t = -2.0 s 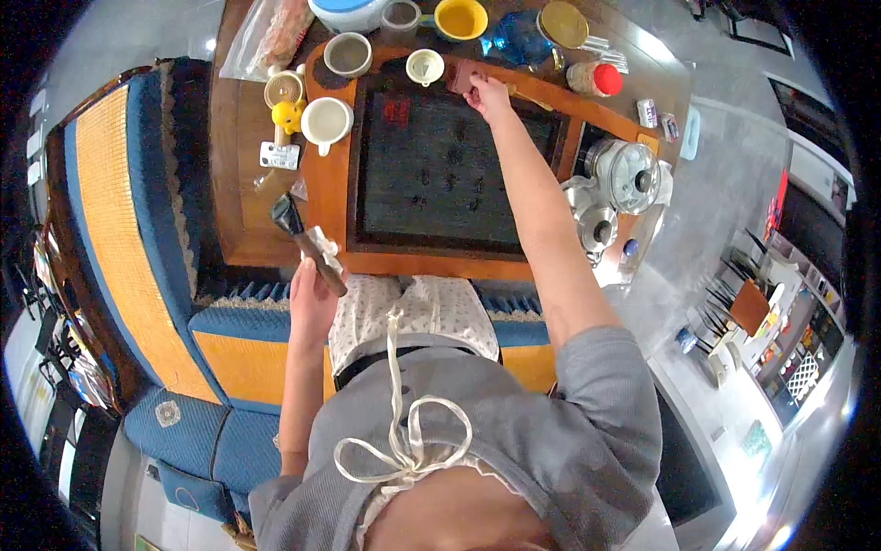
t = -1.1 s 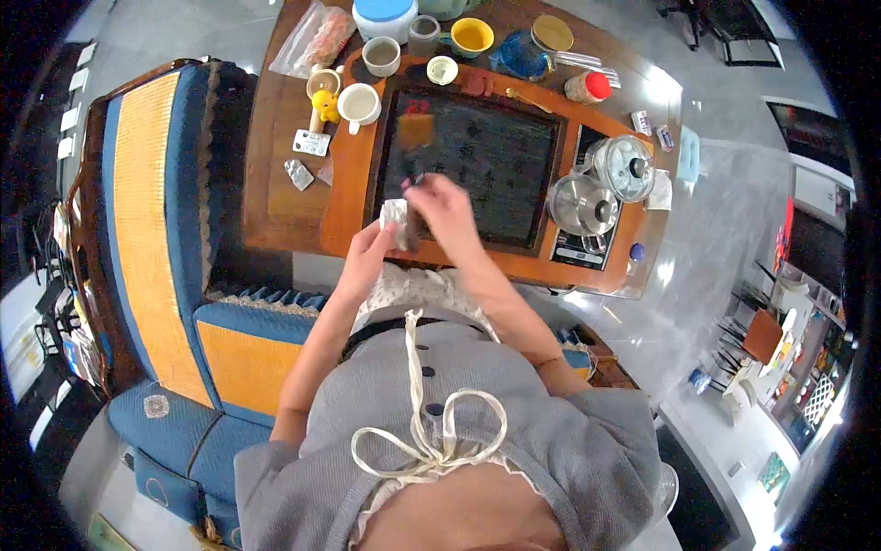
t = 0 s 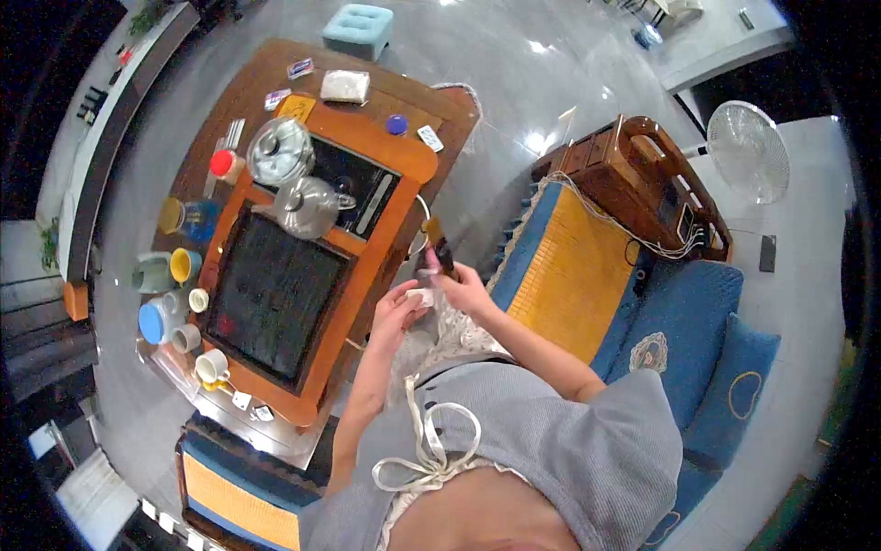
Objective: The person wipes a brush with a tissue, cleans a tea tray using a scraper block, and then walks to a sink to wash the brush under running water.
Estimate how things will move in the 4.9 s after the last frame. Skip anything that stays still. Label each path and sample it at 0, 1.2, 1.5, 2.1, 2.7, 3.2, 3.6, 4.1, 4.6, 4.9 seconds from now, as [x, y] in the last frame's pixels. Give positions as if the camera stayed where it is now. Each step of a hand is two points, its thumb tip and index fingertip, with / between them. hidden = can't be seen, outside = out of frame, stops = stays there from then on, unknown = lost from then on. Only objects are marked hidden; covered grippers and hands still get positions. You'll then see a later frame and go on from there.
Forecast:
flat brush with dark handle: [442, 252] [590, 86] [569, 96] [580, 105] [582, 117] [580, 120] [580, 111] [572, 112] [578, 117] [580, 83]
crumpled white tissue: [420, 296] [326, 107] [308, 113] [336, 124] [327, 113] [326, 119] [325, 123] [324, 129] [378, 154] [463, 70]
yellow square coaster: [296, 107] [296, 107] [290, 109] [317, 118] [306, 115] [294, 114] [291, 108] stops
left hand: [419, 297]/[419, 287] [327, 108]/[322, 107] [308, 116]/[306, 116] [344, 129]/[342, 125] [329, 117]/[327, 114] [305, 119]/[302, 120] [301, 117]/[295, 114] [328, 133]/[323, 128] [382, 158]/[379, 154] [461, 74]/[458, 68]
right hand: [434, 275]/[433, 274] [589, 92]/[593, 95] [571, 104]/[573, 104] [583, 114]/[584, 115] [584, 124]/[585, 125] [583, 126]/[584, 128] [582, 119]/[584, 120] [574, 118]/[577, 119] [583, 124]/[584, 123] [582, 88]/[586, 93]

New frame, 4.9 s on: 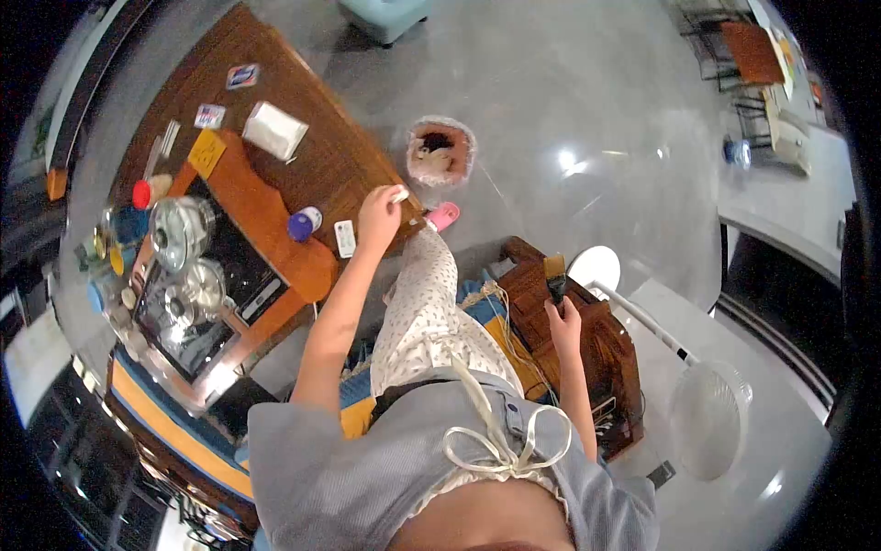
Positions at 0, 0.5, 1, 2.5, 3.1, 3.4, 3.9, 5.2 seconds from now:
flat brush with dark handle: [556, 289] [606, 253] [609, 34] hidden hidden hidden hidden hidden
left hand: [393, 203]/[394, 190] [427, 194]/[428, 191] [473, 153]/[471, 155] unknown
right hand: [550, 303]/[553, 307] [603, 262]/[600, 270] [616, 41]/[615, 51] unknown

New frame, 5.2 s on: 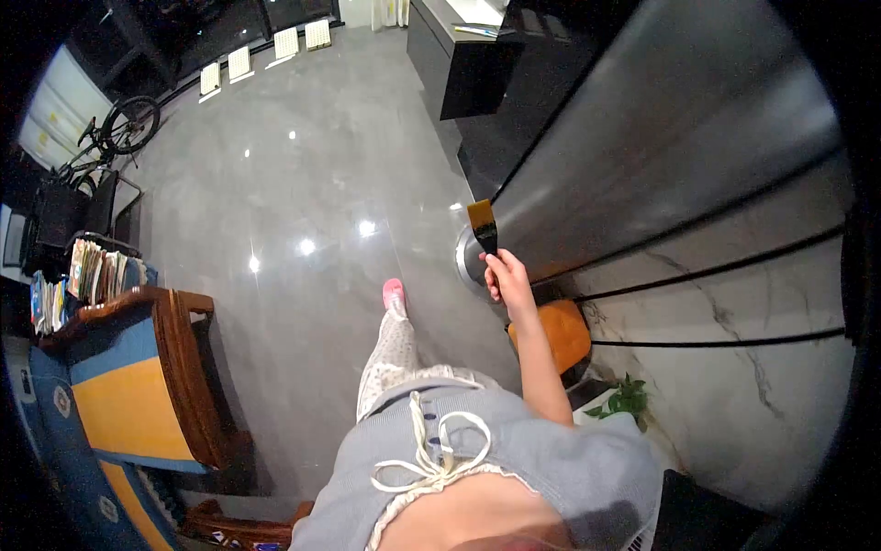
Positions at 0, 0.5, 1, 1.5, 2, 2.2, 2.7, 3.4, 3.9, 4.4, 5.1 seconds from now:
flat brush with dark handle: [489, 245] [469, 72] [468, 1] outside outside outside outside outside outside [486, 25] [486, 19]
left hand: [350, 439]/[348, 441] [318, 78]/[319, 89] [317, 165]/[315, 173] [331, 33]/[330, 37] [458, 0]/[464, 3] [465, 25]/[475, 27] [470, 29]/[481, 29] outside outside outside outside
right hand: [488, 258]/[484, 263] [469, 77]/[463, 82] [463, 2]/[466, 5] outside outside outside outside outside outside [486, 25]/[490, 29] [492, 17]/[494, 22]

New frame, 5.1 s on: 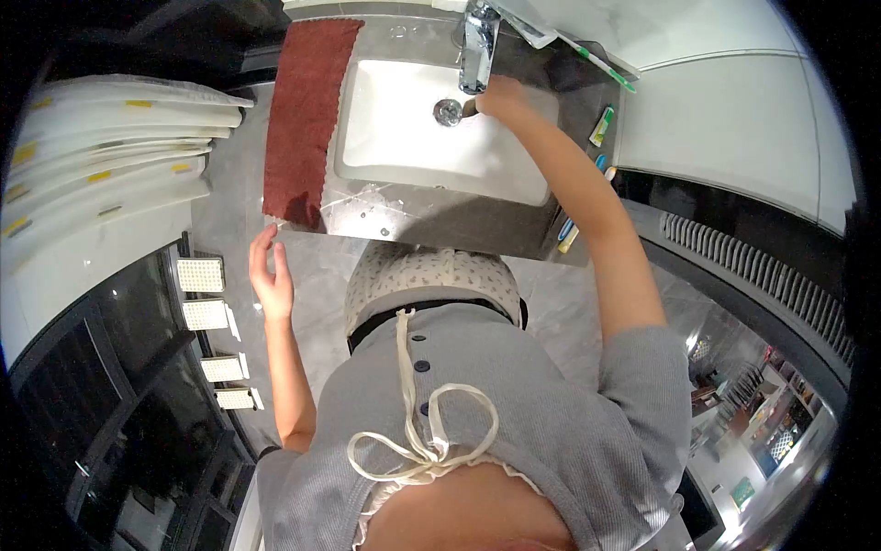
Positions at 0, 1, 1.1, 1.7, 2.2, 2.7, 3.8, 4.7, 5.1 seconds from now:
flat brush with dark handle: [471, 107] [491, 135] [491, 135] [486, 128] [479, 127] [485, 125] [486, 114] [472, 118] [468, 111]
left hand: [277, 244]/[274, 229] [283, 237]/[284, 224] [286, 235]/[287, 222] [291, 234]/[292, 222] [290, 238]/[291, 227] [294, 233]/[295, 223] [297, 233]/[299, 223] [305, 228]/[307, 219] [305, 225]/[308, 216]
right hand: [481, 96]/[487, 96] [508, 129]/[508, 125] [506, 134]/[506, 128] [493, 115]/[496, 112] [493, 122]/[492, 119] [502, 128]/[503, 128] [499, 120]/[500, 115] [483, 120]/[485, 120] [482, 113]/[484, 114]

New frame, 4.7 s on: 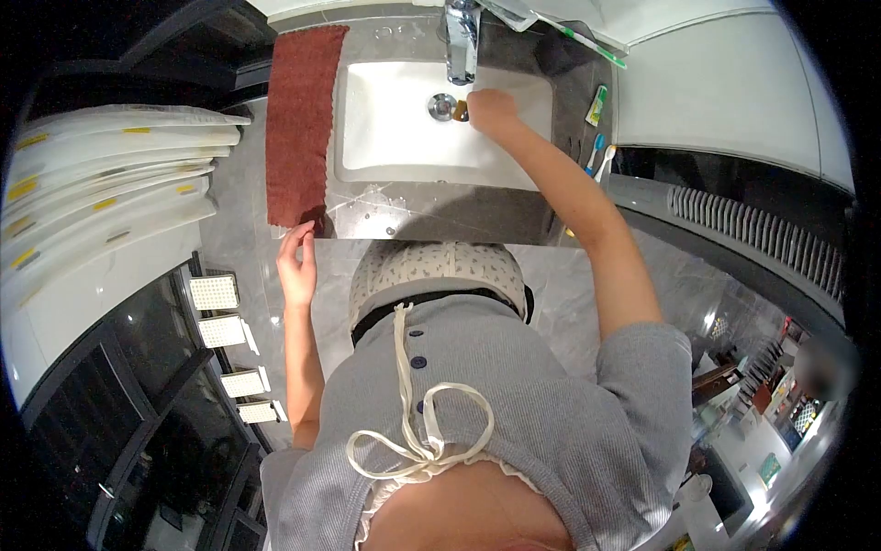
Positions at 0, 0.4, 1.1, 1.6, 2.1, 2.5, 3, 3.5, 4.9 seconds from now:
flat brush with dark handle: [465, 110] [461, 104] [437, 104] [448, 122] [467, 120] [454, 125] [467, 99] [430, 85] [437, 92]
right hand: [476, 112]/[479, 111] [475, 104]/[477, 105] [437, 104]/[446, 107] [460, 128]/[458, 123] [478, 123]/[477, 119] [466, 128]/[463, 124] [487, 108]/[476, 96] [432, 71]/[442, 69] [433, 77]/[447, 75]

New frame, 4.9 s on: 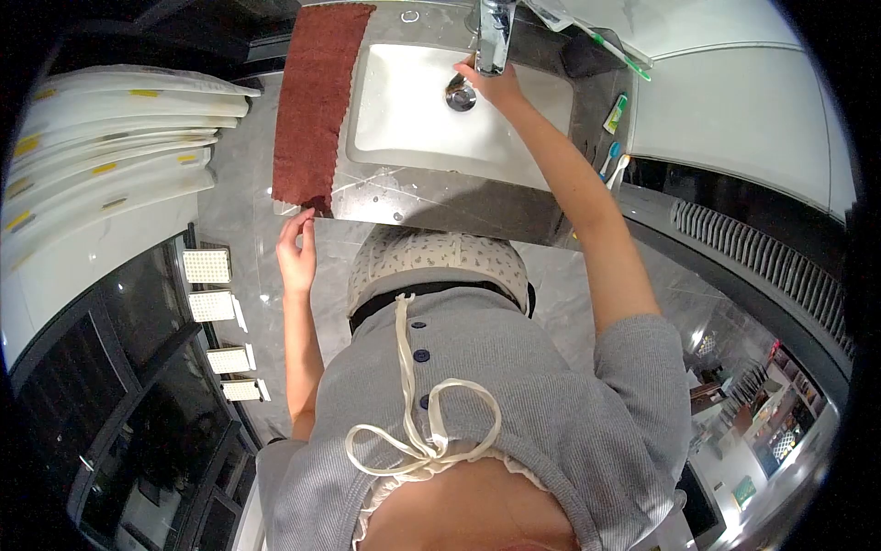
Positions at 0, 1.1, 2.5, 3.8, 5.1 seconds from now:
flat brush with dark handle: [458, 81] [505, 102] [460, 109] [462, 107] [469, 102]
left hand: [309, 222]/[311, 212] [310, 211]/[314, 201] [437, 116]/[434, 93] [435, 108]/[434, 86] [437, 108]/[439, 90]
right hand: [457, 66]/[470, 66] [530, 91]/[526, 100] [476, 125]/[476, 114] [480, 124]/[480, 114] [485, 118]/[486, 112]

